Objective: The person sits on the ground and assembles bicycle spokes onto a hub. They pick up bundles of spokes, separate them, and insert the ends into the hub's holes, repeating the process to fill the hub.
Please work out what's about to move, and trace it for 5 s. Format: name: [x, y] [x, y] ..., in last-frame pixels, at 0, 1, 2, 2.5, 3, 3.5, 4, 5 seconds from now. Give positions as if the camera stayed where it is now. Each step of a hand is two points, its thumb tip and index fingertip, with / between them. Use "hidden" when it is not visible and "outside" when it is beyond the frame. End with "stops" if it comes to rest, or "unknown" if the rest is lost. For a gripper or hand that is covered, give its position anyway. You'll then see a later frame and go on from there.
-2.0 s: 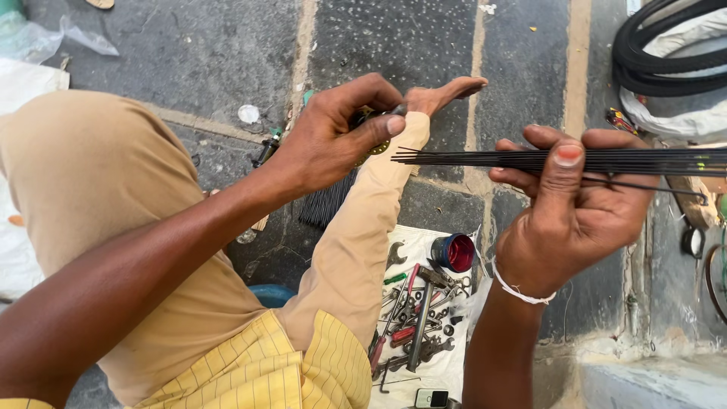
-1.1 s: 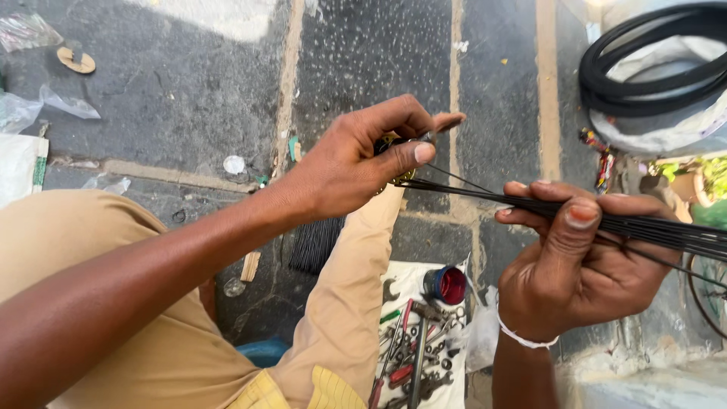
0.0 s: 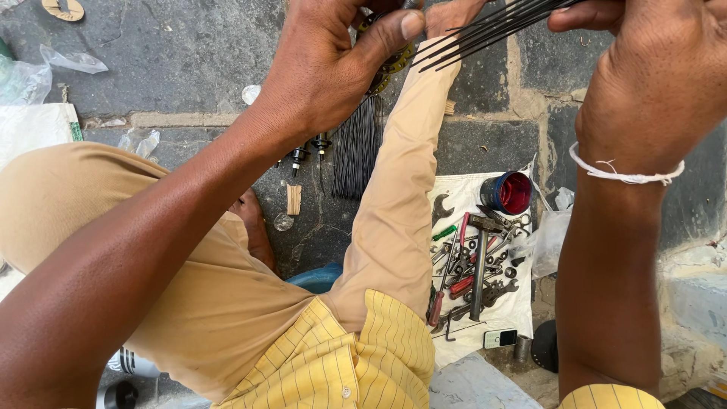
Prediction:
black bicycle wheel hub: [381, 43] [363, 2] [365, 24] [353, 8] [360, 25] [362, 30] [355, 3] [351, 13]
thick bundle of black spokes: [540, 9] outside outside outside outside [441, 3] outside outside
left hand: [410, 29]/[400, 16] outside outside outside outside outside outside outside

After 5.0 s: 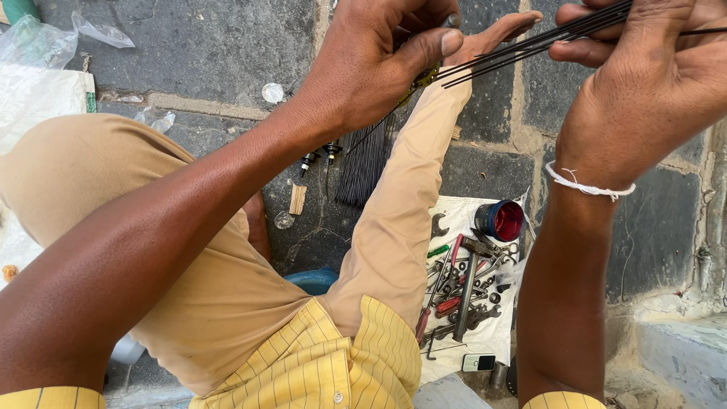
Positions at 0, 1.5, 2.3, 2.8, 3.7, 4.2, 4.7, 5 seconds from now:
thick bundle of black spokes: [579, 27] [561, 25] [569, 32] [549, 17] [529, 12] [529, 6] [541, 29] [516, 8]
right hand: [655, 2]/outside outside [622, 27]/[598, 14] outside outside outside outside/[545, 13] outside

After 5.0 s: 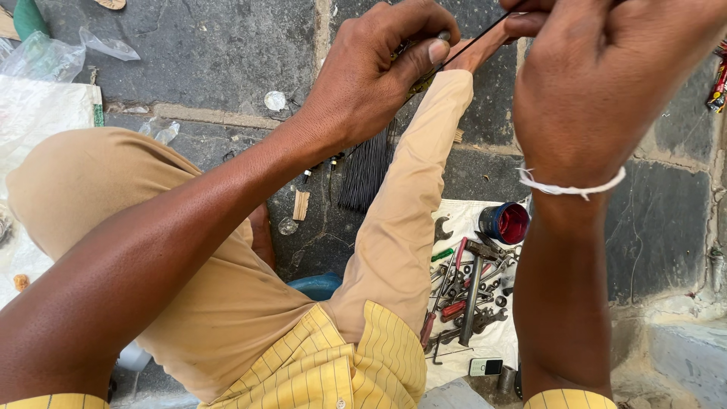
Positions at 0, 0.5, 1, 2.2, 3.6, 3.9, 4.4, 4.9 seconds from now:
black bicycle wheel hub: [418, 68] [415, 72] [419, 80] [417, 63] [416, 54] outside outside [404, 11]
thick bundle of black spokes: [505, 16] [500, 14] [503, 28] [604, 161] hidden hidden hidden hidden
left hand: [442, 45]/[448, 32] [441, 51]/[446, 41] [446, 62]/[447, 53] [447, 32]/[450, 21] [445, 27]/[441, 22] outside outside outside/[427, 14]
right hand: outside/[550, 3] outside/[522, 10] outside/[518, 19] [640, 144]/[603, 133] [490, 98]/[502, 69] [400, 122]/[404, 136] [385, 143]/[390, 144] [603, 75]/[629, 71]

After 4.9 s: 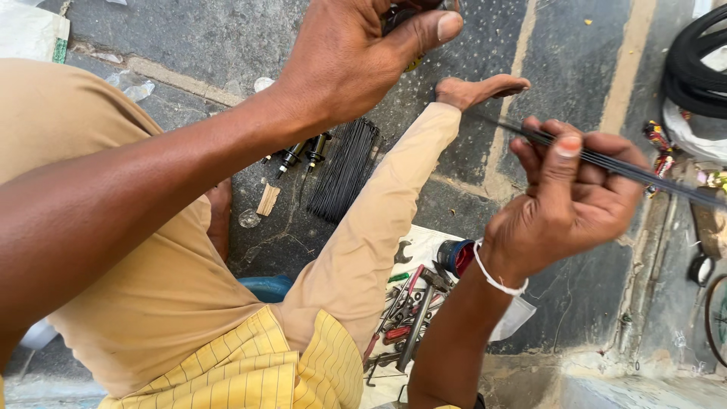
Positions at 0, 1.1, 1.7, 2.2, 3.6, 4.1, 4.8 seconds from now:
black bicycle wheel hub: [407, 32] [396, 74] [393, 83] [394, 86] [394, 80] [399, 90] [402, 46]
small bunch of black spokes: [596, 160] [514, 135] [498, 142] [512, 142] [448, 129] [515, 142] hidden
left hand: [447, 29]/[426, 41] [425, 62]/[421, 69] [420, 60]/[411, 69] [422, 67]/[412, 75] [416, 56]/[417, 58] [419, 65]/[414, 72] outside
right hand: [562, 133]/[581, 136] [484, 117]/[507, 125] [469, 120]/[477, 115] [518, 122]/[536, 126] [449, 118]/[450, 111] [522, 121]/[531, 111] [366, 139]/[375, 156]

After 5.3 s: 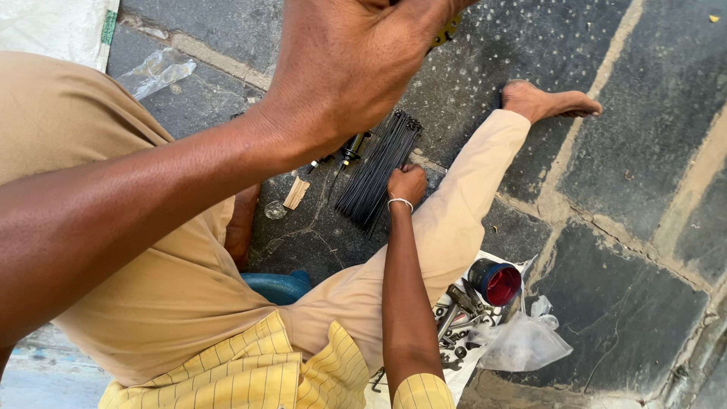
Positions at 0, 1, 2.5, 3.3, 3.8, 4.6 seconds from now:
black bicycle wheel hub: [443, 28] [407, 75] [411, 87] [412, 98] [415, 89] [417, 88]
small bunch of black spokes: hidden [557, 203] [546, 219] [498, 140] [567, 153] [575, 133]
left hand: outside/[453, 24] [466, 58]/[460, 63] [466, 65]/[466, 67] [463, 91]/[468, 83] [466, 69]/[468, 71] [469, 67]/[468, 69]
right hand: [400, 161]/[404, 166] [630, 239]/[647, 163] [602, 221]/[614, 176] [565, 129]/[593, 79] [548, 150]/[548, 132] [521, 131]/[546, 121]

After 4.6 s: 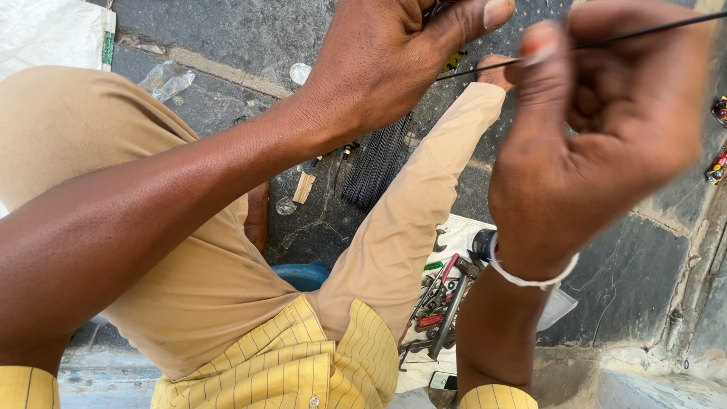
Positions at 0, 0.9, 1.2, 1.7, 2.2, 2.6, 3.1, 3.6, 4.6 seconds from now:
black bicycle wheel hub: [445, 43] outside [460, 12] [453, 32] [453, 38] [454, 37] [456, 52] [453, 43] [471, 60]
small bunch of black spokes: hidden hidden hidden [648, 130] [631, 104] [486, 120] [633, 126] [590, 74] hidden
left hand: [491, 16]/[484, 23] outside/[498, 20] outside outside [520, 5]/[519, 4] [510, 2]/outside [510, 19]/[518, 35] [512, 6]/outside [532, 19]/[541, 18]
right hand: [543, 54]/[560, 43] [395, 143]/[406, 143] [395, 138]/[405, 138] [700, 125]/[723, 120] [625, 87]/[638, 101] [497, 100]/[497, 95] [676, 131]/[700, 114] [497, 70]/[516, 64] [427, 87]/[494, 55]

